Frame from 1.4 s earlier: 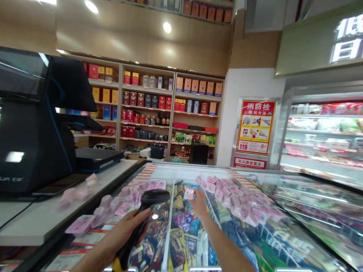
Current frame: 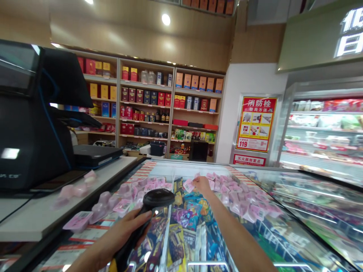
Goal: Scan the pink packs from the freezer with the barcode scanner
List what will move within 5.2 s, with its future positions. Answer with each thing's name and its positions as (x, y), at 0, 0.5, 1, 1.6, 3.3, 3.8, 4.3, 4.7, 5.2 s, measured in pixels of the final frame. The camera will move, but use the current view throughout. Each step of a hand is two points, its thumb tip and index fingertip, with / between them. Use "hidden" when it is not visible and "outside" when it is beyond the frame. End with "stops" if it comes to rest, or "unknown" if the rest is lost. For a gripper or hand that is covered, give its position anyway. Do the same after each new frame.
black and yellow barcode scanner: (143, 221) (134, 222) (136, 216) (146, 215) (147, 209) (148, 214) (140, 219) (138, 213) (148, 207)
small pink pack: (189, 185) (180, 187) (168, 183) (168, 183) hidden hidden hidden hidden hidden
small pink pack: hidden hidden hidden (211, 180) (173, 184) stops
small pink pack: hidden hidden hidden hidden (204, 182) (188, 184) (174, 192) hidden hidden
left hand: (152, 210)/(148, 225) (144, 212)/(141, 226) (144, 207)/(139, 225) (154, 205)/(149, 220) (155, 200)/(148, 216) (159, 204)/(153, 218) (151, 207)/(145, 223) (149, 203)/(143, 221) (154, 200)/(149, 216)
right hand: (192, 183)/(192, 183) (184, 183)/(185, 183) (196, 179)/(197, 177) (210, 181)/(209, 182) (207, 182)/(205, 180) (192, 183)/(192, 184) (177, 190)/(178, 192) (187, 183)/(186, 184) (198, 180)/(196, 176)

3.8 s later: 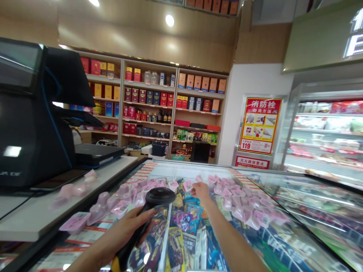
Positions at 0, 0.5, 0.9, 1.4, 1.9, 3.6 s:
black and yellow barcode scanner: (145, 218) (137, 223) (135, 217) (146, 210) (137, 231) (161, 230)
small pink pack: (188, 186) (174, 194) hidden hidden hidden hidden
small pink pack: (199, 179) (199, 179) (199, 179) (199, 178) (183, 193) hidden
left hand: (157, 208)/(151, 223) (149, 211)/(142, 227) (147, 206)/(140, 225) (153, 203)/(147, 220) (149, 218)/(147, 232) (173, 213)/(169, 228)
right hand: (193, 185)/(193, 187) (178, 193)/(178, 194) (187, 185)/(187, 186) (199, 183)/(198, 178) (187, 199)/(187, 183) (229, 207)/(230, 196)

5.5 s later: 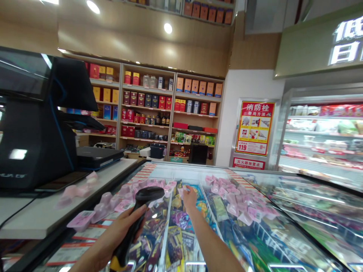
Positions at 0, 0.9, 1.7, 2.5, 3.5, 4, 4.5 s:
black and yellow barcode scanner: (136, 218) (152, 210) (152, 220) (147, 213) (152, 218) (145, 216) (143, 212)
small pink pack: hidden (215, 184) (191, 188) (177, 187) hidden hidden hidden
left hand: (149, 204)/(146, 220) (162, 201)/(159, 219) (163, 209)/(158, 223) (158, 202)/(152, 219) (165, 206)/(159, 219) (157, 204)/(153, 220) (153, 201)/(149, 217)
right hand: (182, 191)/(183, 185) (217, 186)/(214, 183) (193, 184)/(192, 185) unknown

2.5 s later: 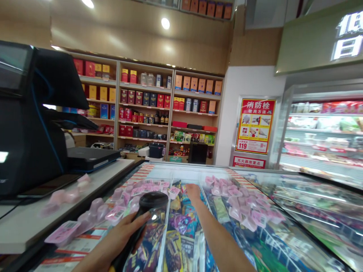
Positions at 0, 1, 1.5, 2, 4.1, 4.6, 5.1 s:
black and yellow barcode scanner: (140, 224) (145, 230) (137, 228) (134, 222) (140, 222) (153, 210) (150, 220)
left hand: (152, 211)/(145, 230) (160, 216)/(154, 231) (150, 213)/(146, 232) (147, 210)/(142, 227) (152, 208)/(149, 224) (160, 204)/(157, 221) unknown

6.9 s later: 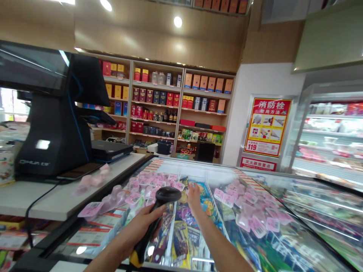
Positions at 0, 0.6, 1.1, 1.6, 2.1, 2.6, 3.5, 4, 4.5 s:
black and yellow barcode scanner: (155, 216) (150, 217) (164, 217) (167, 216) (152, 209) (155, 211) (164, 216) (150, 210) (158, 211)
small pink pack: (219, 194) (219, 194) (218, 195) (200, 188) (190, 187) (185, 184) (185, 184) hidden hidden
small pink pack: hidden hidden hidden (228, 200) (228, 200) (228, 200) (199, 189) (195, 185) (190, 181)
left hand: (167, 205)/(163, 217) (163, 203)/(158, 217) (176, 205)/(173, 218) (180, 206)/(175, 219) (164, 197)/(158, 213) (167, 199)/(161, 215) (176, 205)/(172, 217) (161, 200)/(155, 215) (170, 200)/(164, 216)
right hand: (189, 186)/(190, 182) (184, 186)/(188, 178) (221, 192)/(221, 193) (206, 185)/(205, 186) (195, 185)/(192, 189) unknown

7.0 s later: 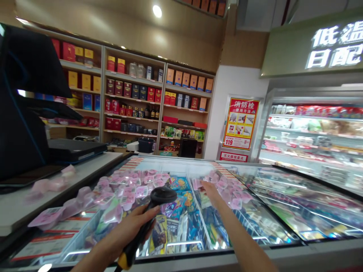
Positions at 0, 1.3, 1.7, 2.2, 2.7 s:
black and yellow barcode scanner: (148, 218) (122, 210) (139, 212) (148, 213) (141, 212)
small pink pack: (198, 184) (165, 186) hidden hidden hidden
small pink pack: hidden hidden hidden (208, 184) (180, 185)
left hand: (161, 206)/(155, 216) (136, 196)/(132, 214) (152, 199)/(148, 213) (160, 201)/(155, 211) (153, 200)/(149, 211)
right hand: (201, 182)/(199, 188) (166, 187)/(167, 184) (193, 186)/(194, 182) (210, 193)/(207, 190) (185, 190)/(184, 176)

